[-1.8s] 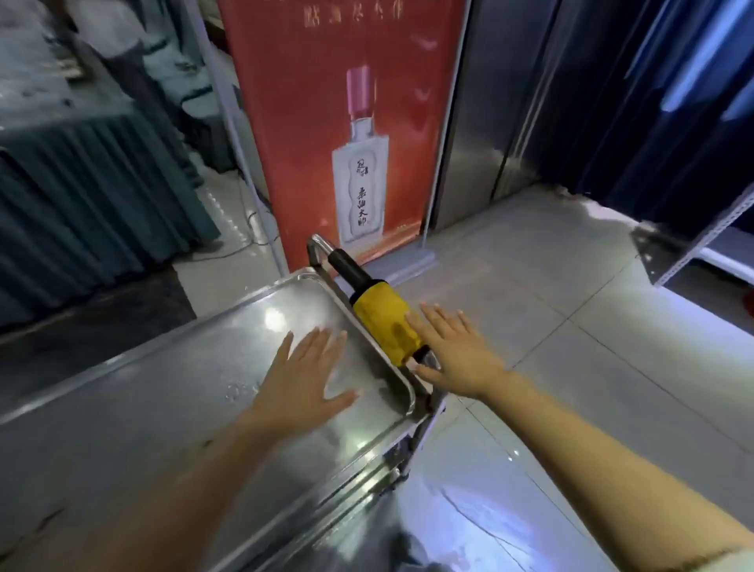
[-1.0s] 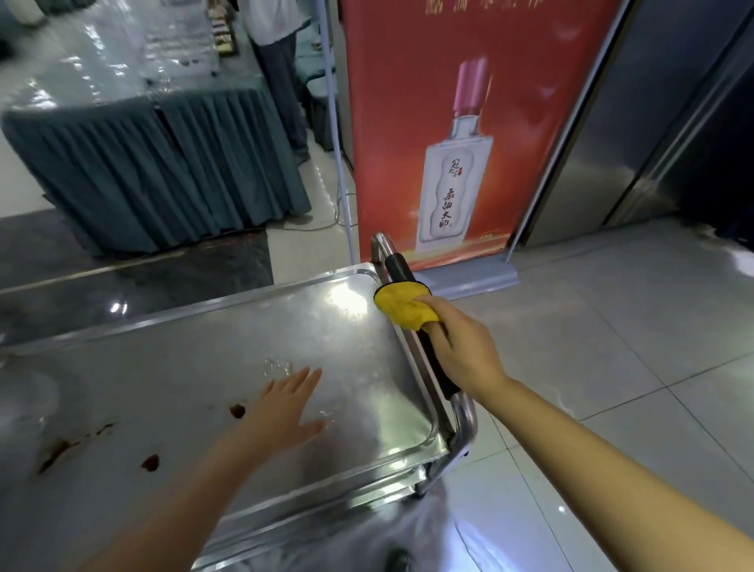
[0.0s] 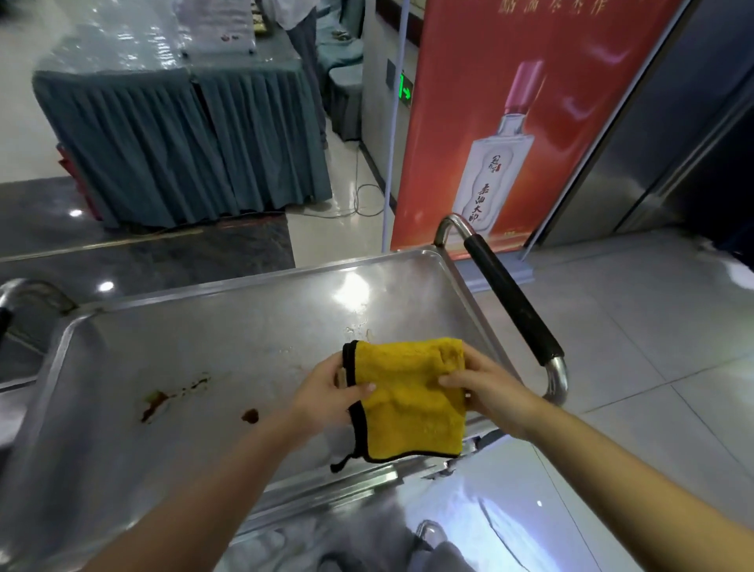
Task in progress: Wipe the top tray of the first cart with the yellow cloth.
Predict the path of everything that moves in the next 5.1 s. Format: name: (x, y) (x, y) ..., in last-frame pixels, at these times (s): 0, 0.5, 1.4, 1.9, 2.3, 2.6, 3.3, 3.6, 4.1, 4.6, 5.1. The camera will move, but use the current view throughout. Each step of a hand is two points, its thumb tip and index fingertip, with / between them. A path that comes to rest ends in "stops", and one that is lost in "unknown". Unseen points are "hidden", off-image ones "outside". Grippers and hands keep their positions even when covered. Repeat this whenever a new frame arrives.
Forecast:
yellow cloth with black trim: (405, 399) (433, 394) (423, 370) (386, 307) (372, 285) (389, 351) (361, 395) (361, 412) (317, 328) (304, 298) (302, 394)
left hand: (373, 385)/(369, 355) (388, 393)/(402, 383) (359, 435)/(306, 408) (360, 438)/(307, 412) (359, 436)/(305, 409) (357, 433)/(305, 406) (262, 468)/(186, 448) (255, 471)/(166, 449) (254, 469)/(174, 449) (257, 465)/(175, 446) (244, 467)/(170, 448)
right hand: (435, 372)/(425, 352) (465, 378)/(449, 367) (416, 402)/(399, 378) (378, 327)/(363, 308) (360, 301)/(351, 283) (379, 378)/(366, 350) (353, 422)/(336, 393) (355, 442)/(336, 414) (302, 351)/(292, 326) (286, 316)/(279, 294) (295, 429)/(277, 409)

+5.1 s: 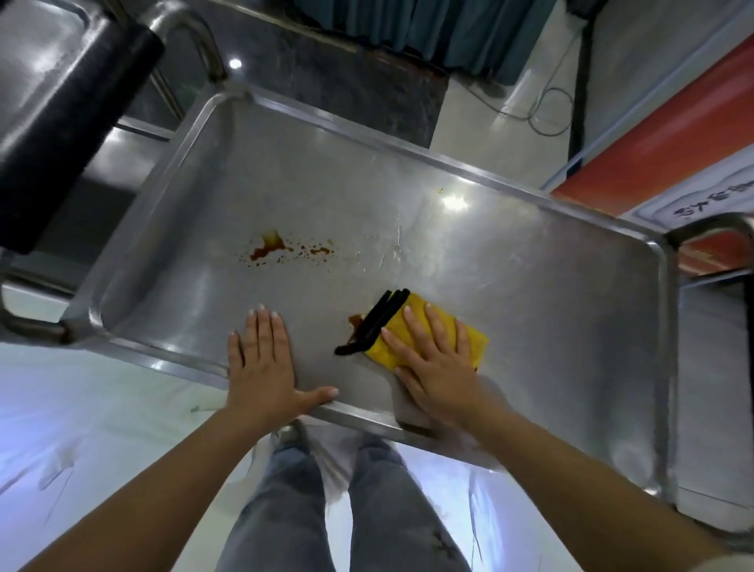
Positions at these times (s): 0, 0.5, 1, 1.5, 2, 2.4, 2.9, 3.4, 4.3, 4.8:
yellow cloth with black trim: (424, 336) (391, 341) (384, 268) (395, 273) (430, 184) (342, 304) (330, 237) (290, 207) (280, 236) (359, 168)
left hand: (337, 383)/(270, 308) (239, 317)/(189, 249) (223, 304)/(189, 254) (223, 306)/(190, 252) (227, 300)/(191, 247) (226, 301)/(191, 251) (198, 298)/(192, 254) (199, 292)/(194, 249) stops
right hand: (398, 367)/(388, 332) (363, 365)/(365, 326) (354, 285)/(357, 252) (380, 304)/(365, 276) (404, 193)/(407, 165) (314, 330)/(308, 297) (298, 245)/(308, 213) (279, 236)/(260, 210) (253, 252)/(253, 218) (331, 163)/(348, 136)

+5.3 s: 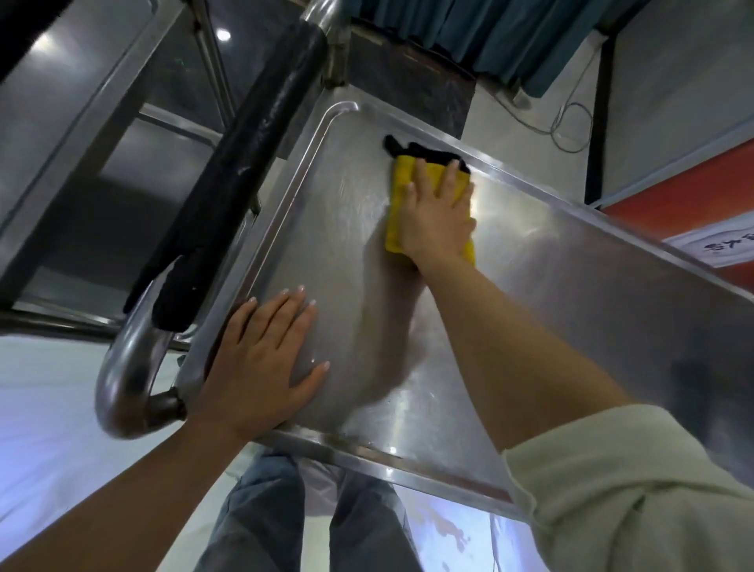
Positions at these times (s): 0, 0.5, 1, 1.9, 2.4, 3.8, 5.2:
yellow cloth with black trim: (429, 208) (361, 291) (357, 343) (451, 400) (474, 392) (364, 183) (612, 303)
left hand: (321, 362)/(305, 303) (287, 354)/(269, 306) (298, 360)/(276, 304) (301, 370)/(289, 321) (444, 355)/(427, 315) (316, 342)/(291, 305) (498, 363)/(479, 322)
right hand: (411, 182)/(425, 158) (350, 299)/(365, 259) (330, 365)/(350, 305) (429, 420)/(448, 362) (456, 425)/(469, 365) (342, 199)/(352, 152) (586, 300)/(618, 277)

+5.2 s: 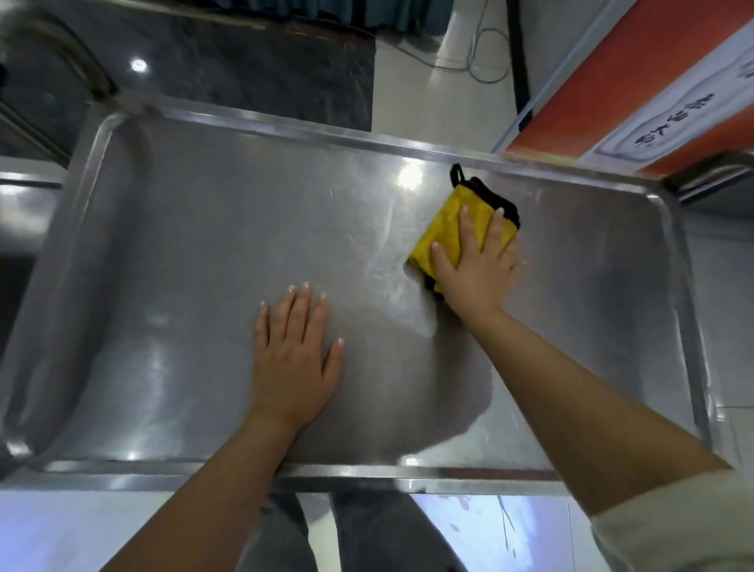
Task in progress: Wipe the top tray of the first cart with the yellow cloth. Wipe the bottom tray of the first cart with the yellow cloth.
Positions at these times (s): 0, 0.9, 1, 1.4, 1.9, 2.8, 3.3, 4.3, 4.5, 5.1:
yellow cloth with black trim: (464, 238) (494, 264) (487, 293) (464, 399) (521, 357) (594, 247) (616, 411) outside outside (404, 485)
left hand: (335, 337)/(317, 300) (333, 340)/(317, 301) (334, 341)/(320, 300) (339, 345)/(322, 301) (467, 372)/(447, 332) (484, 360)/(463, 321) (469, 387)/(451, 349) outside outside (286, 516)/(277, 470)
right hand: (434, 243)/(466, 209) (469, 269)/(502, 236) (458, 300)/(493, 266) (456, 422)/(467, 368) (485, 376)/(518, 325) (569, 263)/(590, 222) (591, 435)/(611, 381) outside outside (399, 507)/(402, 471)

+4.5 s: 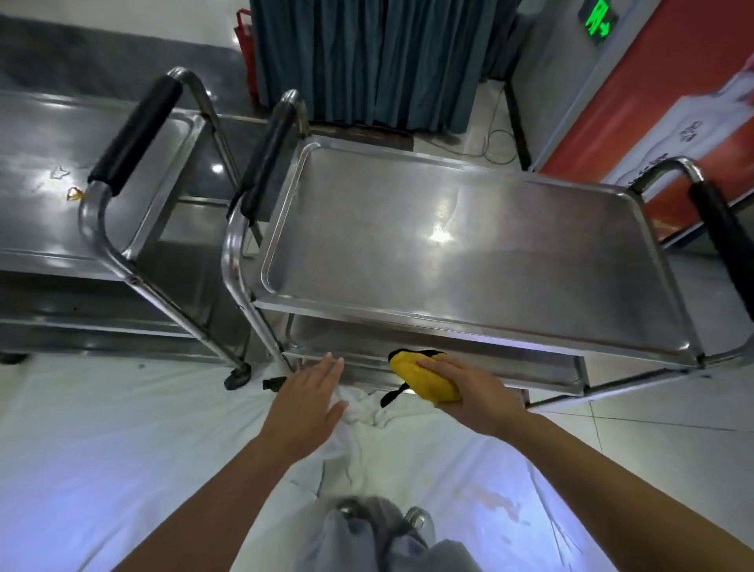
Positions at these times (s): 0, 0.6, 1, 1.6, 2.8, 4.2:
yellow cloth with black trim: (424, 375) (464, 376) (426, 362) (411, 358) (360, 332) (446, 336)
left hand: (346, 396)/(340, 354) (378, 398)/(371, 368) (375, 348)/(359, 321) (340, 332)/(320, 313) (327, 323)/(315, 309) (356, 328)/(348, 319)
right hand: (430, 400)/(417, 352) (460, 392)/(462, 366) (415, 384)/(419, 351) (406, 368)/(403, 342) (353, 339)/(350, 319) (433, 338)/(439, 320)

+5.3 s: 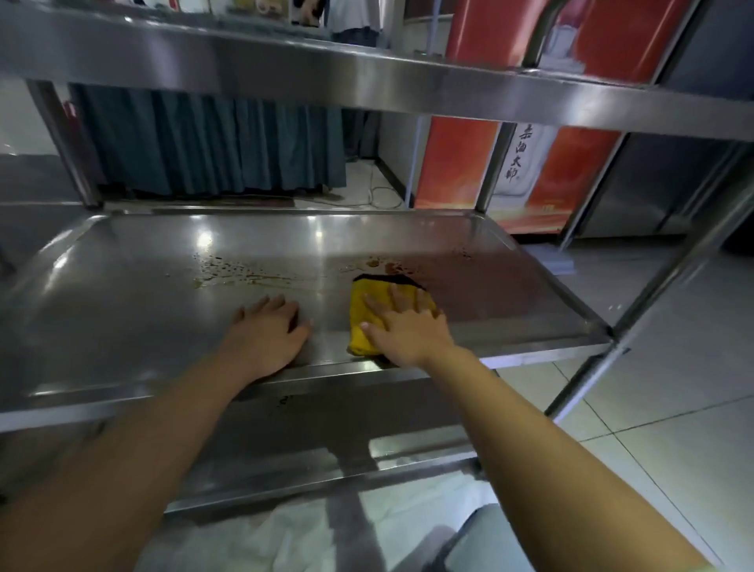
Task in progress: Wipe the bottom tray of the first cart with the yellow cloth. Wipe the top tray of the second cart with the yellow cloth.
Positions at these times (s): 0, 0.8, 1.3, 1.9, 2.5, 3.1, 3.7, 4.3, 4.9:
yellow cloth with black trim: (390, 315) (386, 303) (524, 292) (384, 314) (249, 315) (279, 363) hidden hidden outside
left hand: (312, 318)/(298, 305) (325, 313)/(312, 309) (323, 311)/(315, 307) (232, 325)/(229, 333) (177, 329)/(177, 322) (125, 421)/(131, 395) unknown
right hand: (362, 323)/(364, 292) (368, 316)/(363, 289) (504, 298)/(507, 277) (371, 329)/(365, 298) (201, 344)/(214, 303) (295, 404)/(258, 359) unknown

